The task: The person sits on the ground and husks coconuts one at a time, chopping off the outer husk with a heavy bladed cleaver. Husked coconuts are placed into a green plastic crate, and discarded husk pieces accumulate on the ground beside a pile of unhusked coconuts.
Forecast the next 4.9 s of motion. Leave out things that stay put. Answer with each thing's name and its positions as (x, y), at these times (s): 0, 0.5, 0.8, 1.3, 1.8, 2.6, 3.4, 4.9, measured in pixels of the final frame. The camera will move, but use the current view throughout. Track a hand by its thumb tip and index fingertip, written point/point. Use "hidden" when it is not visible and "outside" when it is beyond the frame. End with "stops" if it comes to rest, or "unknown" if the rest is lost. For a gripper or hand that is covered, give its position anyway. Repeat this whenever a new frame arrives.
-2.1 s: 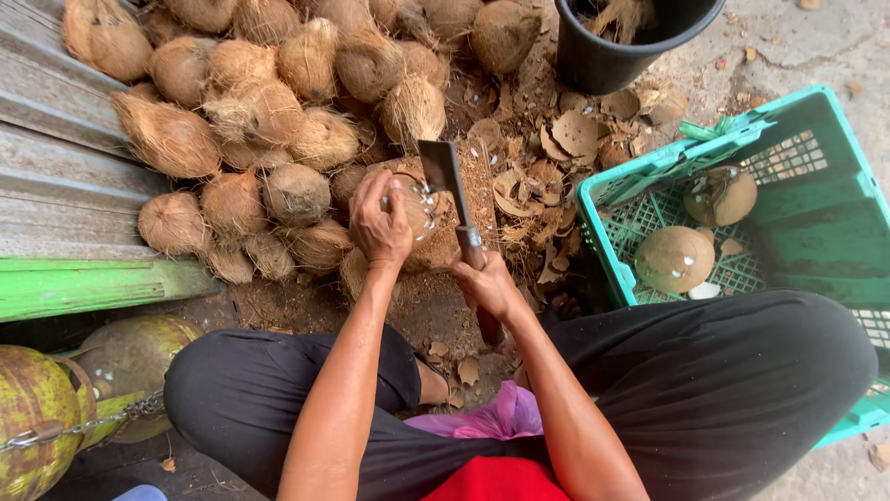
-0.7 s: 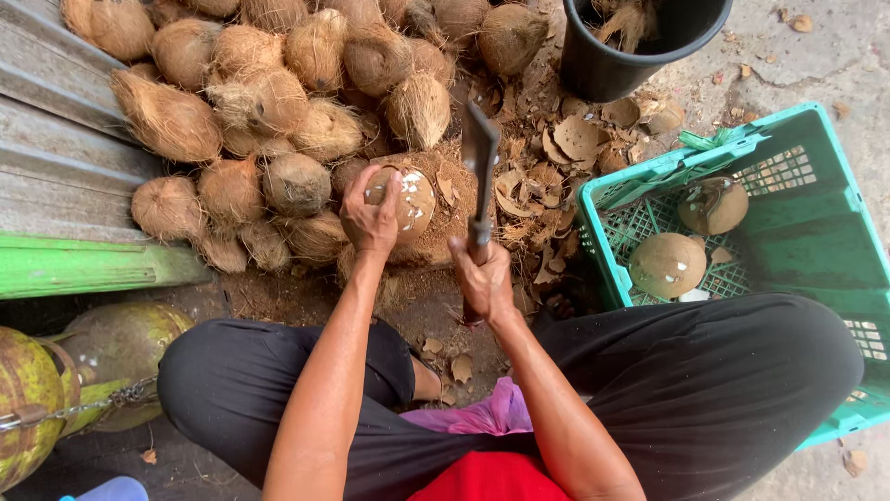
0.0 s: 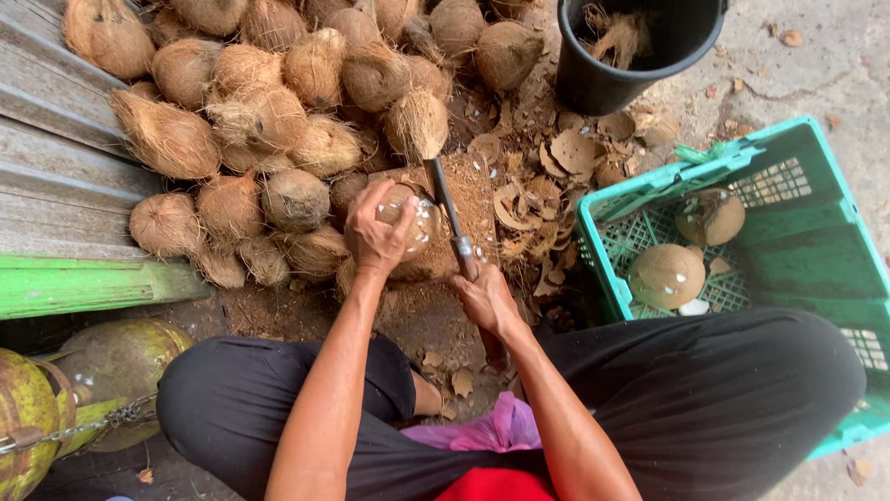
cleaver with wooden handle: (462, 248) (481, 254) (500, 229) (502, 232) (490, 232) (465, 251) (474, 236) (475, 256)
left hand: (410, 201)/(391, 184) (421, 217)/(402, 193) (418, 213)/(400, 185) (426, 214)/(408, 186) (423, 210)/(408, 181) (402, 196)/(379, 178) (396, 190)/(377, 177) (420, 180)/(404, 175)
right hand: (451, 274)/(447, 279) (457, 288)/(477, 297) (472, 260)/(489, 276) (470, 258)/(480, 277) (464, 255)/(474, 273) (455, 268)/(459, 287) (459, 264)/(470, 280) (469, 274)/(479, 289)

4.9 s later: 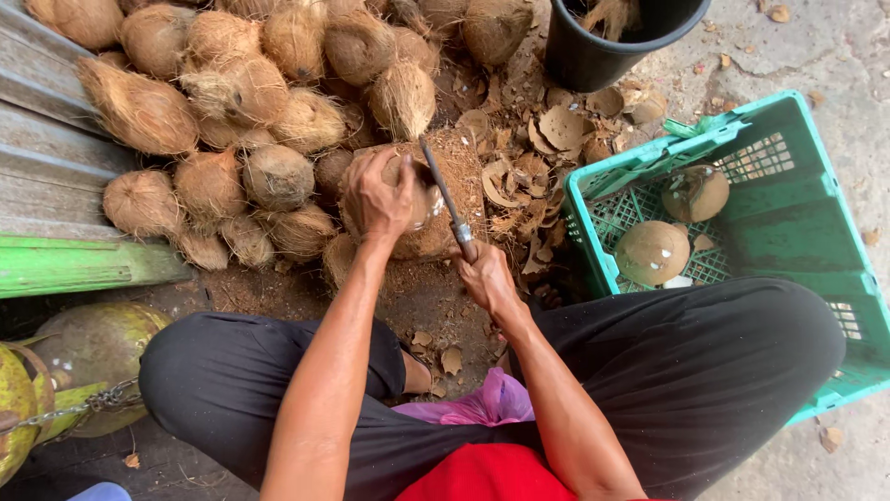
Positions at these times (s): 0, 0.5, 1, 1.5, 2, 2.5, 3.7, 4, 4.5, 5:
cleaver with wooden handle: (463, 234) (465, 252) (464, 240) (474, 222) (453, 234) (446, 246) (479, 220) (453, 240) (452, 239) (467, 233)
smooth brown coconut with white spots: (398, 195) (391, 203) (390, 199) (391, 194) (391, 196) (386, 203) (394, 196) (395, 205) (386, 203) (381, 203)
left hand: (408, 159)/(392, 154) (390, 168)/(364, 159) (390, 167)/(376, 162) (390, 157)/(374, 156) (396, 162)/(375, 155) (392, 167)/(361, 156) (407, 175)/(392, 156) (420, 194)/(378, 162) (412, 241)/(391, 171) (402, 208)/(364, 166)
right hand: (457, 251)/(467, 266) (447, 279)/(458, 289) (450, 265)/(455, 275) (453, 245)/(460, 265) (441, 251)/(458, 272) (434, 264)/(460, 279) (448, 245)/(458, 262) (438, 260)/(456, 279) (433, 261)/(449, 273) (452, 254)/(459, 261)

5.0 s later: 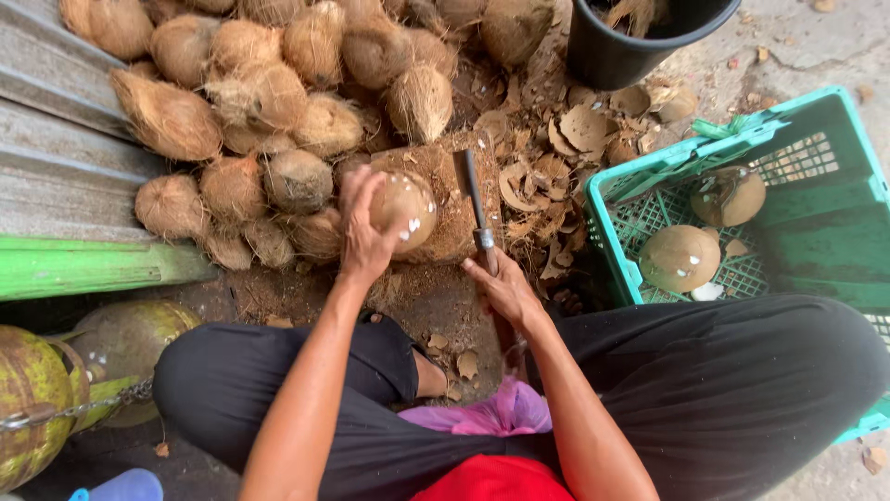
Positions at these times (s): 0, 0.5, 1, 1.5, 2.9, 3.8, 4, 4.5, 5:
cleaver with wooden handle: (484, 241) (471, 238) (462, 239) (468, 247) (471, 239) (475, 224) (466, 237) (482, 237) (458, 246)
smooth brown coconut with white spots: (398, 212) (403, 201) (401, 200) (393, 207) (402, 204) (401, 201) (399, 202) (373, 214) (377, 215)
left hand: (418, 216)/(382, 174) (393, 166)/(390, 168) (397, 165)/(394, 163) (385, 177)/(377, 168) (401, 176)/(380, 162) (399, 178)/(387, 161) (400, 179)/(389, 162) (362, 193)/(350, 175) (390, 203)/(357, 180)
right hand: (468, 263)/(476, 269) (461, 250)/(466, 266) (454, 248)/(460, 266) (452, 263)/(465, 283) (452, 256)/(462, 274) (449, 242)/(470, 267) (460, 258)/(460, 268) (463, 257)/(477, 276) (445, 268)/(459, 290)

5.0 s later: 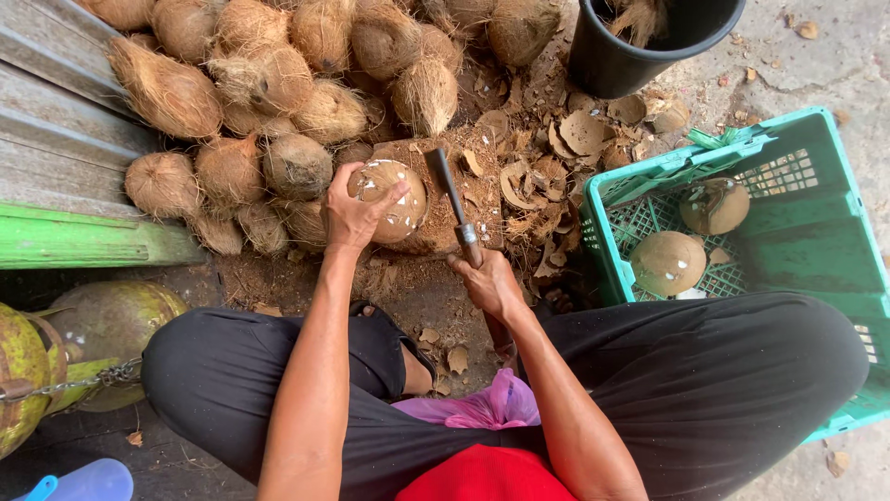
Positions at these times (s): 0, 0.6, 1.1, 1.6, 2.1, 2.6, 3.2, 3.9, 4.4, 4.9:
cleaver with wooden handle: (466, 235) (483, 229) (491, 222) (487, 227) (479, 235) (495, 236) (498, 224) (487, 216) (483, 222) (482, 222)
smooth brown coconut with white spots: (387, 200) (414, 195) (419, 196) (418, 192) (415, 196) (536, 180) (639, 241) (640, 232) stops
pale hairy coconut: (424, 95) (424, 95) (424, 95) (424, 95) (424, 95) (424, 95) (424, 95) (430, 91) (448, 91) (480, 36)
left hand: (403, 188)/(369, 165) (427, 173)/(408, 158) (419, 149)/(413, 157) (410, 146)/(408, 155) (448, 195)/(408, 151) (542, 167)/(535, 137) (692, 270)/(707, 224) (458, 64)/(389, 80) (466, 63)/(418, 75) (489, 23)/outside
right hand: (452, 256)/(464, 278) (467, 243)/(487, 267) (473, 236)/(491, 260) (472, 238)/(477, 255) (464, 251)/(480, 268) (471, 250)/(477, 267) (475, 241)/(487, 256) (459, 224)/(470, 244) (455, 229)/(466, 247) (459, 237)/(466, 250)

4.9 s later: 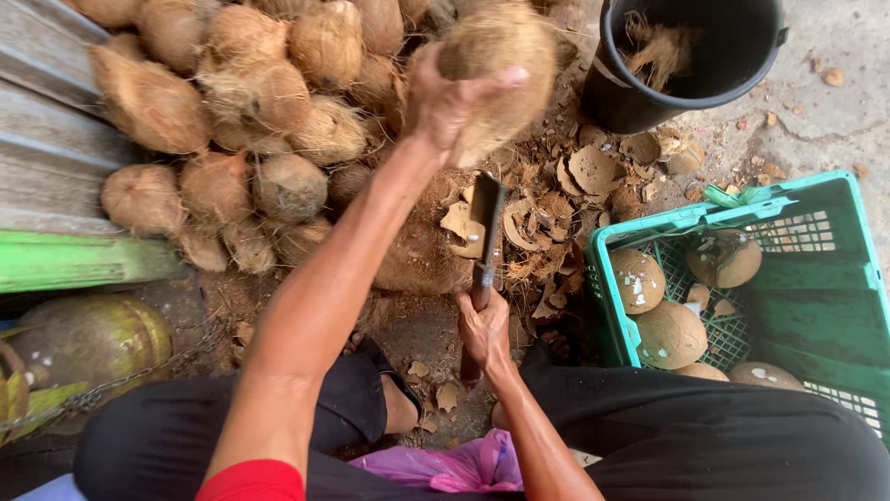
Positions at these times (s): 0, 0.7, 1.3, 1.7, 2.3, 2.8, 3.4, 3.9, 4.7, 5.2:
cleaver with wooden handle: (483, 276) (554, 287) (546, 309) (541, 304) (457, 312) (510, 247) (489, 264) stops
pale hairy coconut: (494, 78) (406, 232) (397, 240) (399, 240) (395, 245) (387, 247) (388, 247) (393, 244) (404, 226) (406, 232)
left hand: (509, 88)/(472, 41) (412, 300)/(387, 206) (371, 236)/(365, 219) (375, 242)/(362, 208) (375, 256)/(358, 215) (363, 259)/(357, 218) (351, 255)/(346, 217) (353, 252)/(349, 214) (392, 220)/(364, 185) (398, 222)/(348, 199)
right hand: (457, 290)/(464, 303) (525, 306)/(530, 308) (499, 327)/(501, 329) (494, 326)/(495, 349) (448, 337)/(453, 359) (494, 273)/(504, 283) (439, 268)/(411, 219) (430, 288)/(427, 286) (691, 95)/(702, 67) (493, 297)/(519, 259)

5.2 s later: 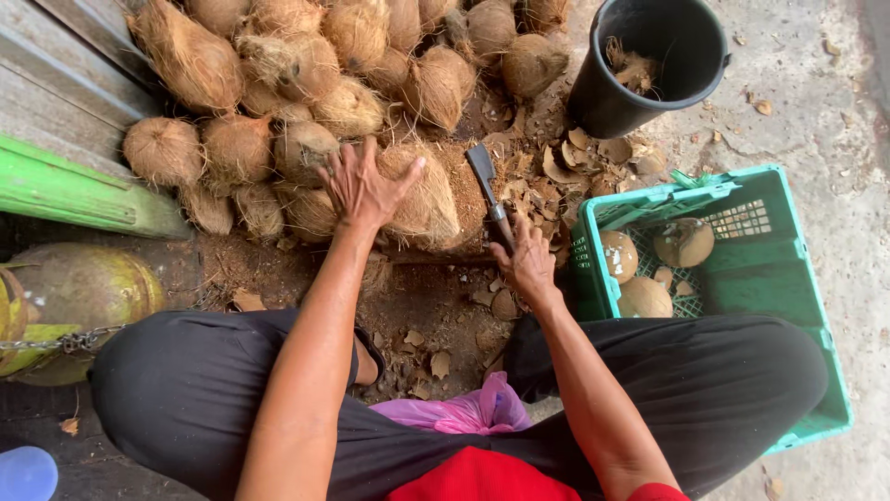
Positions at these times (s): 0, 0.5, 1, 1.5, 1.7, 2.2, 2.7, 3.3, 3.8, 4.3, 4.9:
cleaver with wooden handle: (496, 213) (496, 206) (585, 183) (520, 229) (548, 205) (490, 231) (529, 226) (507, 226) (484, 245) (478, 239) (493, 215)
pale hairy coconut: (416, 192) (427, 192) (432, 188) (435, 189) (433, 190) (436, 187) (437, 184) (434, 186) (433, 190) (419, 183) (393, 198)
left hand: (424, 164)/(378, 146) (418, 161)/(377, 162) (422, 147)/(401, 157) (425, 150)/(403, 154) (428, 158)/(407, 156) (458, 187)/(423, 140) (429, 146)/(405, 150) (437, 142)/(417, 139) (451, 165)/(405, 140) (421, 151)/(381, 152) (370, 177)/(365, 160)
right hand: (495, 246)/(518, 213) (505, 240)/(511, 228) (536, 216)/(536, 229) (506, 240)/(508, 256) (514, 237)/(522, 258) (472, 257)/(481, 264) (496, 232)/(499, 257) (487, 239)/(495, 261) (467, 261)/(479, 277) (464, 249)/(469, 270) (489, 241)/(502, 218)

